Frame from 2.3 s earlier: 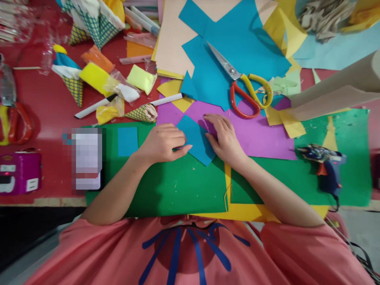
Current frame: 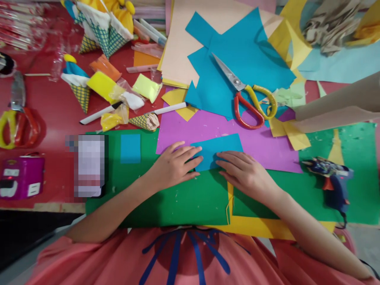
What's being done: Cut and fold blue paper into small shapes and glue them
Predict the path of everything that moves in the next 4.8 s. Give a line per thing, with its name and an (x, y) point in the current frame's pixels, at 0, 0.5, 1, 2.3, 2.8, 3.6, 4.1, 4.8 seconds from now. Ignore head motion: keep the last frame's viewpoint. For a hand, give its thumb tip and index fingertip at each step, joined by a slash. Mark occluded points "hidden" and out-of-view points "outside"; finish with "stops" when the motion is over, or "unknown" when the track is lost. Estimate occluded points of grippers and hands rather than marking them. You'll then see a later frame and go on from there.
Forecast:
left hand: (198, 172)/(202, 159) (204, 164)/(202, 160) (208, 176)/(217, 163) (203, 175)/(209, 157) (204, 176)/(209, 157) (204, 176)/(210, 157) (204, 175)/(210, 157) (194, 171)/(198, 152)
right hand: (223, 171)/(215, 164) (209, 168)/(212, 162) (218, 154)/(217, 157) (217, 163)/(208, 150) (216, 161)/(208, 148) (216, 161)/(208, 147) stops

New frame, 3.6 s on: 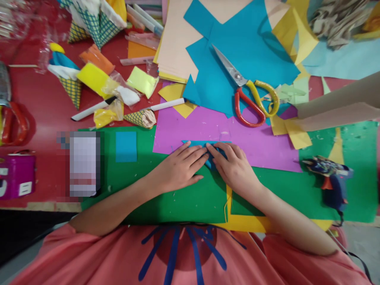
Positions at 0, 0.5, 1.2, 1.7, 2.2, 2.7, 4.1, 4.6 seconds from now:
left hand: (202, 175)/(209, 155) (202, 174)/(208, 155) (192, 170)/(196, 151) (186, 169)/(191, 149) stops

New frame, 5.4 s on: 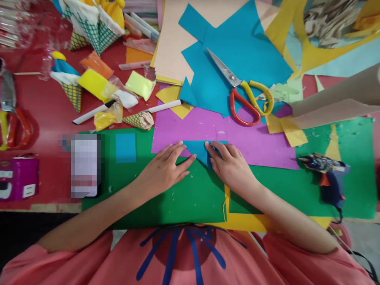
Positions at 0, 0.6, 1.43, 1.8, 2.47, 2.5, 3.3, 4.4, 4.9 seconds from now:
blue rectangular paper piece: (204, 150) (203, 151) (204, 152) (206, 152) (210, 153) (210, 151) (200, 132) (197, 138) (197, 146)
left hand: (186, 171)/(195, 157) (191, 179)/(205, 165) (184, 167)/(188, 151) (183, 165)/(187, 150) (189, 161)/(187, 141) (191, 160)/(188, 138) (200, 144)/(186, 115) (195, 149)/(199, 134) (197, 155)/(202, 134)
right hand: (212, 158)/(206, 144) (207, 161)/(206, 144) (205, 166)/(206, 144) (207, 166)/(208, 138) (220, 153)/(218, 141) (220, 153)/(217, 138) (212, 136)/(226, 107) (204, 149)/(203, 130) (201, 153)/(198, 135)

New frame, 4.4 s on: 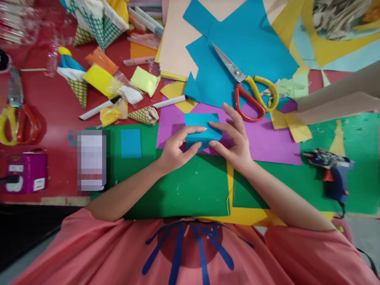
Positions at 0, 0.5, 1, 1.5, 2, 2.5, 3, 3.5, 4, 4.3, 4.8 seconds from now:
blue rectangular paper piece: (202, 133) (202, 140) (202, 139) (203, 141) (202, 145) (202, 144) (203, 145) (203, 149) (204, 145) (204, 146) (203, 149)
left hand: (201, 144)/(204, 129) (203, 150)/(208, 128) (203, 149)/(207, 124) (196, 144)/(195, 120) (201, 140)/(201, 134) (201, 135)/(202, 132) (202, 137)/(203, 135) (202, 140)/(205, 138) (202, 137)/(202, 134) (202, 137)/(203, 135) (204, 141)/(204, 140)
right hand: (210, 144)/(209, 124) (207, 148)/(203, 130) (208, 147)/(204, 126) (212, 146)/(208, 136) (209, 143)/(207, 134) (210, 137)/(208, 134) (210, 138)/(207, 136) (208, 141)/(206, 141) (211, 137)/(210, 138) (210, 138)/(209, 139) (208, 141)/(207, 143)

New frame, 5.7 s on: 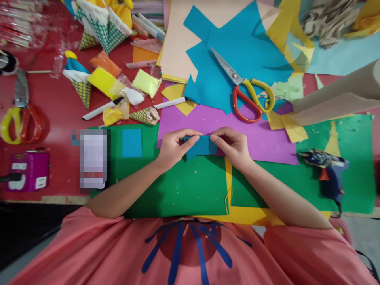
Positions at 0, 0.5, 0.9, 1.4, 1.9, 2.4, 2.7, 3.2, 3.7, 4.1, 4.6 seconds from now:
blue rectangular paper piece: (203, 145) (202, 147) (203, 143) (201, 151) (204, 143) (200, 150) (201, 152) (205, 144) (202, 145) (202, 145) (202, 153)
left hand: (200, 136)/(202, 135) (201, 138)/(203, 136) (200, 133)/(198, 137) (202, 143)/(203, 144) (196, 131)/(195, 136) (201, 140)/(201, 141) (203, 144)/(202, 145) (189, 127)/(192, 127) (199, 133)/(197, 140) (197, 133)/(195, 140) (201, 144)/(200, 146)
right hand: (210, 137)/(210, 140) (208, 140)/(207, 141) (212, 135)/(211, 137) (206, 143)/(205, 145) (212, 135)/(212, 138) (208, 142)/(207, 146) (206, 145)/(204, 147) (212, 136)/(213, 140) (210, 137)/(210, 142) (214, 134)/(215, 140) (209, 138)/(210, 144)

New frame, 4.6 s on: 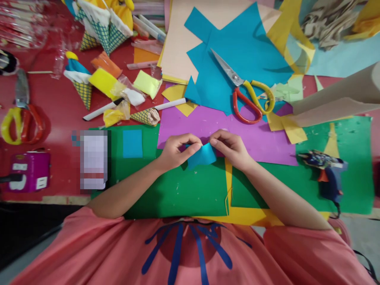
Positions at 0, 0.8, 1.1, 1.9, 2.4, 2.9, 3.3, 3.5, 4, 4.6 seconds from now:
blue rectangular paper piece: (202, 154) (199, 146) (199, 144) (205, 136) (203, 140) (201, 135) (201, 132) (201, 133) (196, 132) (201, 140)
scissors with red and yellow handles: (241, 85) (241, 85) (241, 85) (241, 85) (241, 85) (241, 85) (242, 85) (244, 79) (254, 111) (268, 158)
left hand: (201, 145)/(200, 148) (191, 130)/(183, 139) (194, 130)/(185, 139) (198, 139)/(191, 132) (199, 143)/(206, 135) (201, 137)/(204, 130) (200, 136)/(203, 128) (200, 136)/(203, 127) (193, 136)/(197, 127) (198, 145)/(206, 134)
right hand: (210, 140)/(210, 145) (215, 135)/(211, 139) (212, 143)/(206, 132) (212, 136)/(212, 127) (210, 138)/(211, 128) (237, 110)/(235, 95) (240, 104)/(242, 79) (241, 94)/(244, 78) unknown

